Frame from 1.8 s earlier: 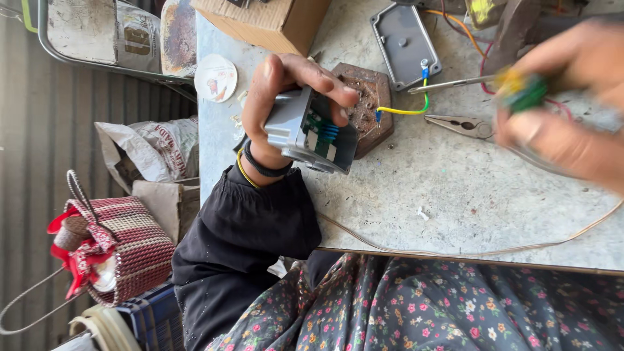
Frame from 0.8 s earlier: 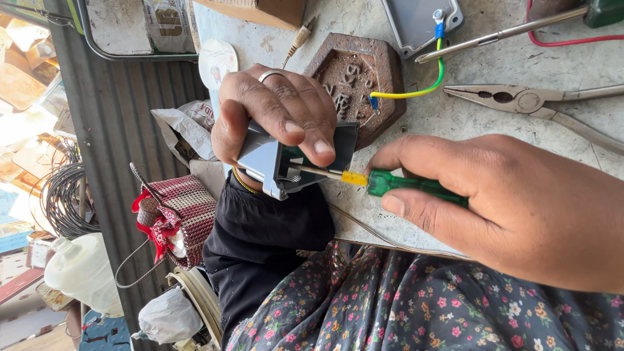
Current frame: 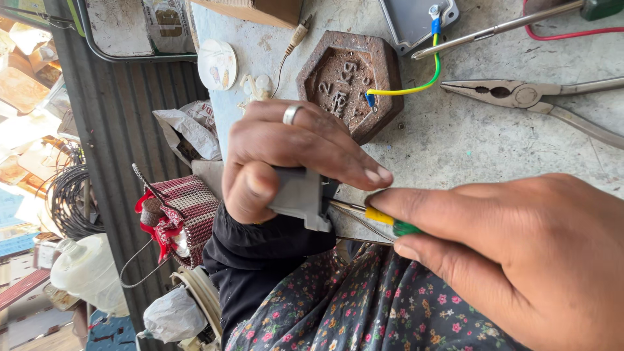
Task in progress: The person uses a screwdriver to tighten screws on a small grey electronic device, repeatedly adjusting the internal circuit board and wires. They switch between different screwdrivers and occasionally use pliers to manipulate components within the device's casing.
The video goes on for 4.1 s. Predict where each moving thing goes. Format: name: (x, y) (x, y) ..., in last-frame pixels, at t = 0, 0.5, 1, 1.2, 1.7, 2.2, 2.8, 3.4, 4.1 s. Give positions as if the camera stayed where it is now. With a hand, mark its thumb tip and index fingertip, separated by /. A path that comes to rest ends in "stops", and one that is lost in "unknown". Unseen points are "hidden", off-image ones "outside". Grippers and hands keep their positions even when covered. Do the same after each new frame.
grey electronic device casing: (300, 195) (328, 223) (316, 231) (282, 202) (372, 159) (365, 146) (368, 107) outside (375, 13)
small green screwdriver with yellow collar: (398, 224) (405, 224) (434, 198) (413, 195) (531, 125) (536, 96) (467, 77) (459, 69) outside
left hand: (250, 179)/(358, 180) (315, 214)/(403, 190) (291, 221)/(396, 183) (241, 184)/(369, 152) (343, 94)/(429, 111) (292, 98)/(413, 92) (245, 37)/outside outside (402, 28)/outside
right hand: (415, 253)/(390, 205) (440, 271)/(414, 217) (446, 215)/(391, 189) (435, 227)/(401, 185) (565, 115)/(537, 99) (589, 76)/(570, 37) (525, 68)/(524, 21) (517, 81)/(483, 11) outside

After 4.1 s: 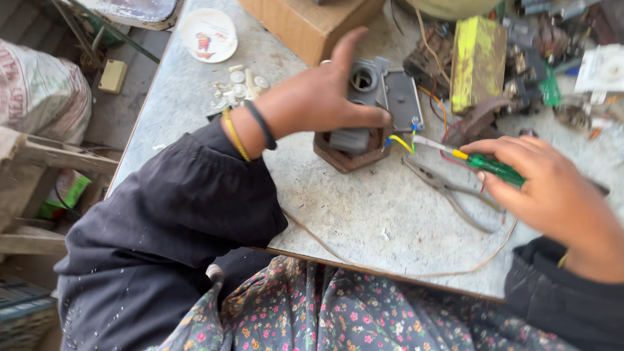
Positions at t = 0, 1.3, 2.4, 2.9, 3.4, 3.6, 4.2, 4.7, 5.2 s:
grey electronic device casing: (359, 105) (340, 65) (384, 87) (401, 87) (353, 129) (355, 129) (365, 149) (335, 79) (342, 91)
small green screwdriver with yellow collar: (475, 161) (491, 190) stops
large green-handled screwdriver: hidden (517, 112) (453, 139) (484, 139) (430, 158) (417, 166) (418, 185) (444, 157) (441, 160)
green circuit board with two ports: hidden hidden hidden hidden (351, 133) (353, 137) (355, 157) (334, 88) (340, 95)
left hand: (378, 123)/(355, 30) (322, 21)/outside (334, 32)/(364, 66) (351, 37)/(375, 114) (374, 83)/(377, 96) (384, 85)/(386, 88) (416, 116)/(416, 112) (324, 31)/(346, 17) (338, 31)/(360, 30)
right hand: (486, 177)/(473, 147) (522, 141)/(539, 123) (466, 168)/(474, 129) (523, 157)/(500, 136) (460, 164)/(443, 140) (436, 176)/(423, 146) (418, 204)/(416, 192) (433, 174)/(438, 136) (437, 178)/(435, 140)

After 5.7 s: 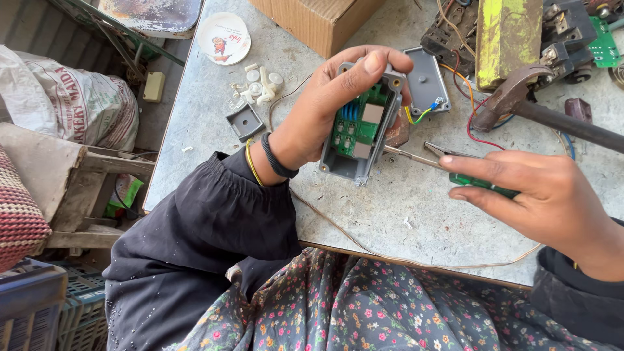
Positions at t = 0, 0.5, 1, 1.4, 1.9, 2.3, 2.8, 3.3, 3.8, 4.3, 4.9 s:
grey electronic device casing: (361, 124) (365, 133) (352, 96) (376, 95) (404, 96) (420, 110) (423, 132) (429, 130) (441, 134) (426, 147) (431, 137)
large green-handled screwdriver: (458, 175) (459, 177) (486, 155) (483, 146) (476, 142) (513, 173) (495, 180) (525, 181) (518, 198) (446, 163) (477, 167)
green circuit board with two ports: (358, 127) (361, 136) (347, 97) hidden hidden hidden hidden hidden hidden (405, 168) (404, 164)
left hand: (374, 60)/(403, 71) (377, 77)/(404, 90) (348, 37)/(374, 38) (400, 71)/(398, 50) (435, 119)/(417, 66) (434, 139)/(432, 84) (444, 172)/(447, 106) (449, 162)/(453, 88) (451, 182)/(465, 103) (463, 143)/(465, 96) (462, 134)/(434, 119)
right hand: (461, 198)/(449, 160) (469, 198)/(453, 168) (482, 173)/(477, 137) (484, 165)/(481, 128) (492, 188)/(482, 143) (516, 210)/(514, 161) (512, 229)/(499, 172) (517, 214)/(494, 160) (512, 226)/(495, 175) (493, 211)/(469, 166) (471, 200)/(487, 149)

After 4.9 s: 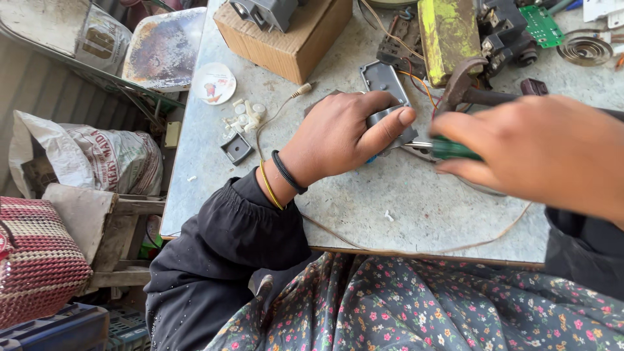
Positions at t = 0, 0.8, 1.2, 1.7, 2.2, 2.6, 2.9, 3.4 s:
grey electronic device casing: (390, 130) (368, 124) (363, 127) (342, 127) (303, 113) (286, 103) (269, 98) (305, 111)
large green-handled screwdriver: (441, 147) (409, 135) (395, 136) (371, 146) (342, 165) (362, 151) (411, 131) (408, 125)
green circuit board with two ports: (373, 157) (356, 148) (354, 150) (347, 145) (323, 145) (318, 129) (298, 121) (322, 147)
left hand: (410, 121)/(392, 115) (384, 101)/(384, 97) (365, 94)/(358, 121) (336, 86)/(344, 112) (265, 78)/(307, 88) (238, 75)/(291, 75) (219, 67)/(276, 63) (261, 70)/(317, 74)
right hand: (442, 177)/(445, 131) (412, 157)/(422, 125) (395, 155)/(414, 119) (369, 162)/(381, 135) (348, 186)/(359, 166) (364, 166)/(367, 139) (402, 144)/(408, 112) (409, 142)/(406, 110)

